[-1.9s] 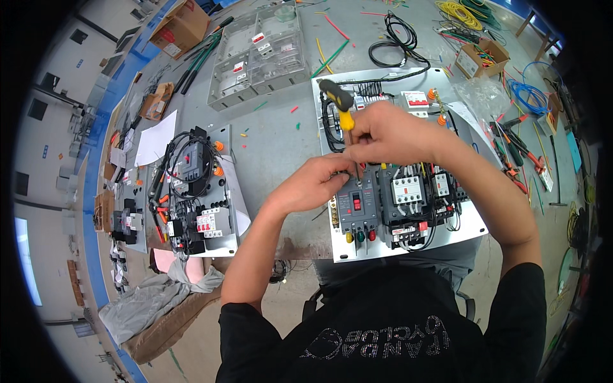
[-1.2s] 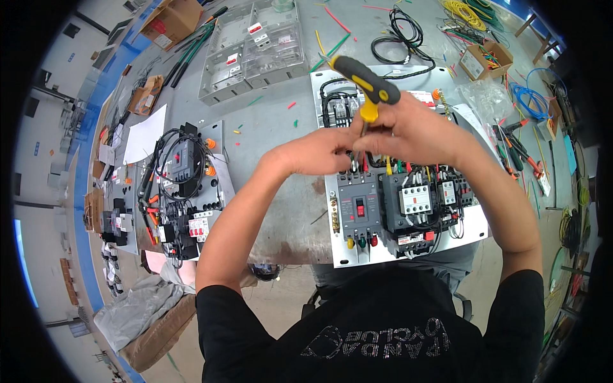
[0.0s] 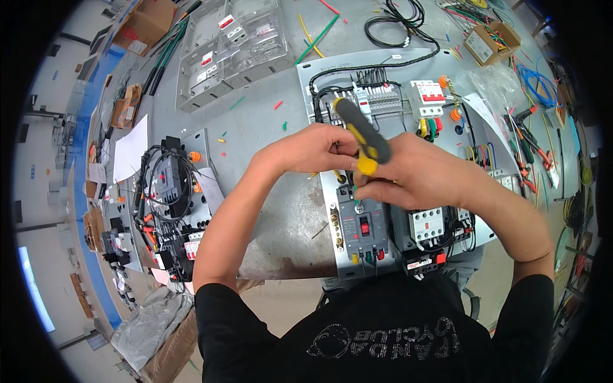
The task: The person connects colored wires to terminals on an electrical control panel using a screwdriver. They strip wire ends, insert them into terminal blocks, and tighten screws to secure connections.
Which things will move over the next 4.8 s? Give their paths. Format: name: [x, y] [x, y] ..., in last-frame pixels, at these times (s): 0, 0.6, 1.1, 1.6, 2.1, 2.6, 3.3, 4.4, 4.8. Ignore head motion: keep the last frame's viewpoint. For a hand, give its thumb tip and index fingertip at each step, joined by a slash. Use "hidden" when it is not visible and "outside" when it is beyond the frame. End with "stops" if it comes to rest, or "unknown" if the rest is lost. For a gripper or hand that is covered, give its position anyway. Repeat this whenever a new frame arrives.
black and yellow T-handle hex driver: [366, 153] [377, 171] [375, 158] [352, 142] [355, 140] [331, 141] [362, 132] [361, 136] [366, 145]
green-sleeved wire: [356, 194] [360, 170] [360, 176] hidden hidden hidden hidden hidden hidden
left hand: [353, 165]/[348, 158] [356, 172]/[353, 165] [354, 175]/[350, 165] [346, 168]/[350, 162] [338, 169]/[350, 159] [329, 156]/[341, 146] [341, 161]/[340, 153] [348, 156]/[352, 153] [349, 165]/[349, 161]
right hand: [365, 198]/[366, 185] [372, 188]/[368, 175] [363, 188]/[360, 174] [353, 178]/[351, 165] [354, 176]/[352, 164] [345, 171]/[346, 159] [361, 174]/[360, 162] [358, 171]/[358, 159] [359, 177]/[357, 166]

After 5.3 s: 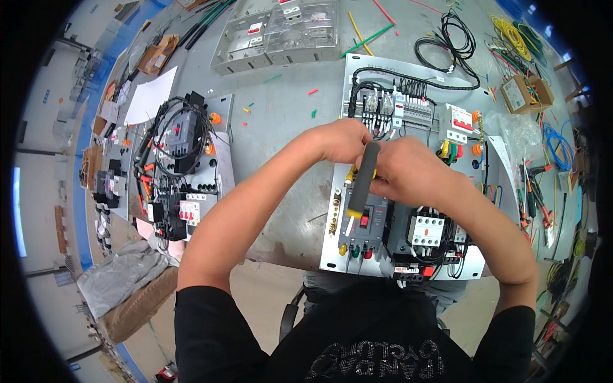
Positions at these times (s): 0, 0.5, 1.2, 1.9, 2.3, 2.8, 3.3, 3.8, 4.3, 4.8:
black and yellow T-handle hex driver: [363, 176] [390, 157] [410, 161] [403, 164] [399, 150] [398, 155] [395, 153] [402, 151] [368, 177] [367, 170]
green-sleeved wire: hidden hidden hidden [385, 153] hidden hidden hidden [377, 167] [372, 167] [362, 168]
left hand: [367, 165]/[361, 157] [374, 170]/[375, 150] [372, 167]/[376, 151] [374, 167]/[378, 151] [378, 170]/[376, 148] [376, 165]/[377, 153] [376, 164]/[378, 152] [376, 166]/[376, 147] [373, 160]/[370, 146] [374, 145]/[369, 134]
right hand: [372, 184]/[367, 171] [378, 182]/[379, 171] [374, 185]/[378, 169] [378, 193]/[376, 175] [381, 184]/[380, 168] [376, 184]/[379, 168] [375, 183]/[376, 165] [378, 187]/[380, 167] [401, 191]/[379, 137] [376, 166]/[364, 151]

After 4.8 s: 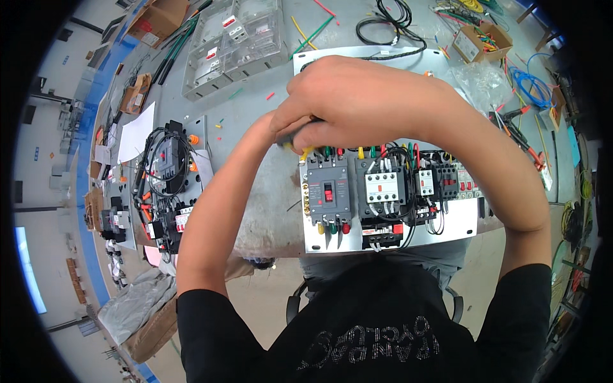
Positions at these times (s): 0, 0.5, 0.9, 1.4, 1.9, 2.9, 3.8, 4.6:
black and yellow T-handle hex driver: [302, 144] [291, 127] [291, 126] [273, 124] [298, 127] [294, 125] [319, 124] hidden
left hand: [332, 128]/[327, 121] [322, 117]/[318, 112] [321, 113]/[317, 108] [316, 126]/[312, 120] [318, 133]/[318, 121] [314, 147]/[316, 139] [328, 159]/[329, 142] [331, 161]/[331, 147]
right hand: [307, 137]/[297, 129] [294, 137]/[280, 125] [295, 137]/[277, 124] [285, 138]/[277, 127] [283, 162]/[284, 124] [273, 128]/[260, 104] [302, 131]/[315, 111] [288, 129]/[338, 123]

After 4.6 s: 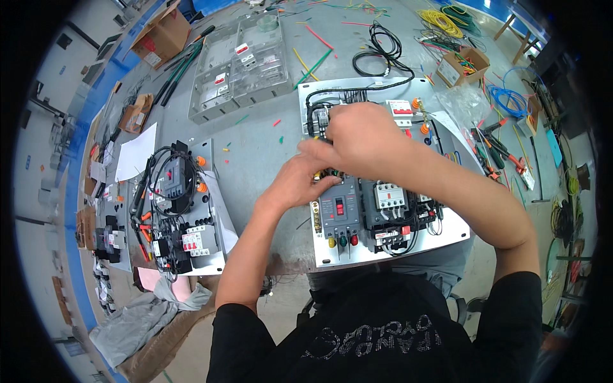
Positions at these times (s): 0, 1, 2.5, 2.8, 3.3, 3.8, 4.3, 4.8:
black and yellow T-handle hex driver: hidden [340, 150] [355, 168] [351, 166] [344, 162] [343, 154] [394, 96] [394, 133]
yellow-sleeved wire: hidden hidden [332, 179] [336, 180] [341, 179] [334, 169] [327, 166] [323, 170]
left hand: [337, 180]/[337, 168] [338, 179]/[337, 168] [352, 186]/[341, 166] [349, 191]/[342, 168] [351, 183]/[343, 166] [348, 178]/[345, 156] [323, 165]/[324, 157] [316, 166]/[324, 172]
right hand: [309, 148]/[349, 143] [347, 137]/[343, 130] [363, 176]/[357, 153] [348, 178]/[343, 162] [331, 178]/[336, 159] [326, 161]/[335, 139] [372, 96]/[376, 87] [385, 144]/[383, 132]

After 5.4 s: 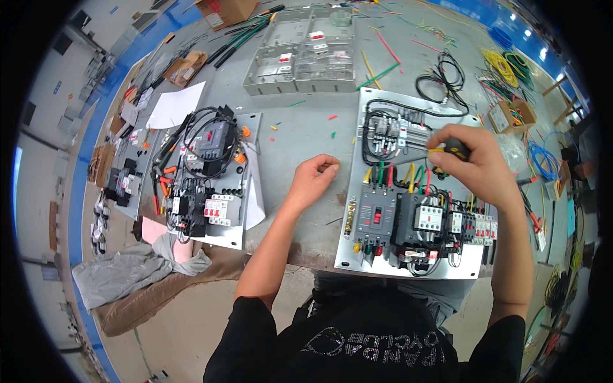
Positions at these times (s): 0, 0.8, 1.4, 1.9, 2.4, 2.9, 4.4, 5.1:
black and yellow T-handle hex driver: [444, 148] [417, 164] [377, 162] [383, 165] [377, 169] [382, 171] hidden hidden
left hand: [336, 169]/[338, 166] [353, 194]/[364, 180] [356, 199]/[366, 184] [366, 201]/[368, 186] [373, 192]/[373, 185] [377, 190]/[376, 187] [370, 189]/[373, 179] [363, 186]/[366, 177]
right hand: [434, 158]/[438, 150] [413, 174]/[414, 162] [376, 171]/[387, 167] [378, 177]/[378, 166] [369, 170]/[367, 163] [398, 168]/[381, 149] [337, 219]/[334, 177] [342, 234]/[327, 181]

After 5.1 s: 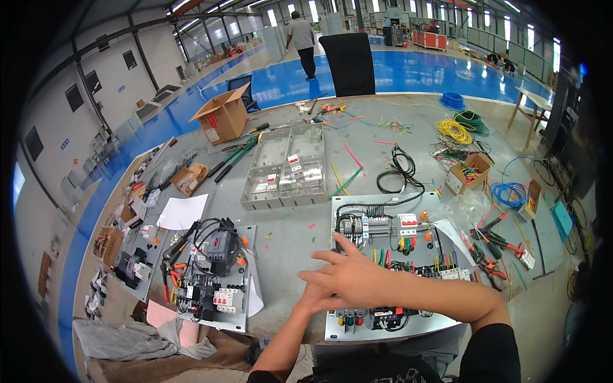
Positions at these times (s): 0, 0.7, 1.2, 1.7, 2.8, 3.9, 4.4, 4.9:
right hand: [319, 306]/[304, 270] [343, 288]/[337, 243] [336, 293]/[329, 254] [326, 275]/[336, 256] [319, 310]/[305, 276] [350, 301]/[347, 261] [369, 253]/[346, 244] [309, 259]/[304, 249]

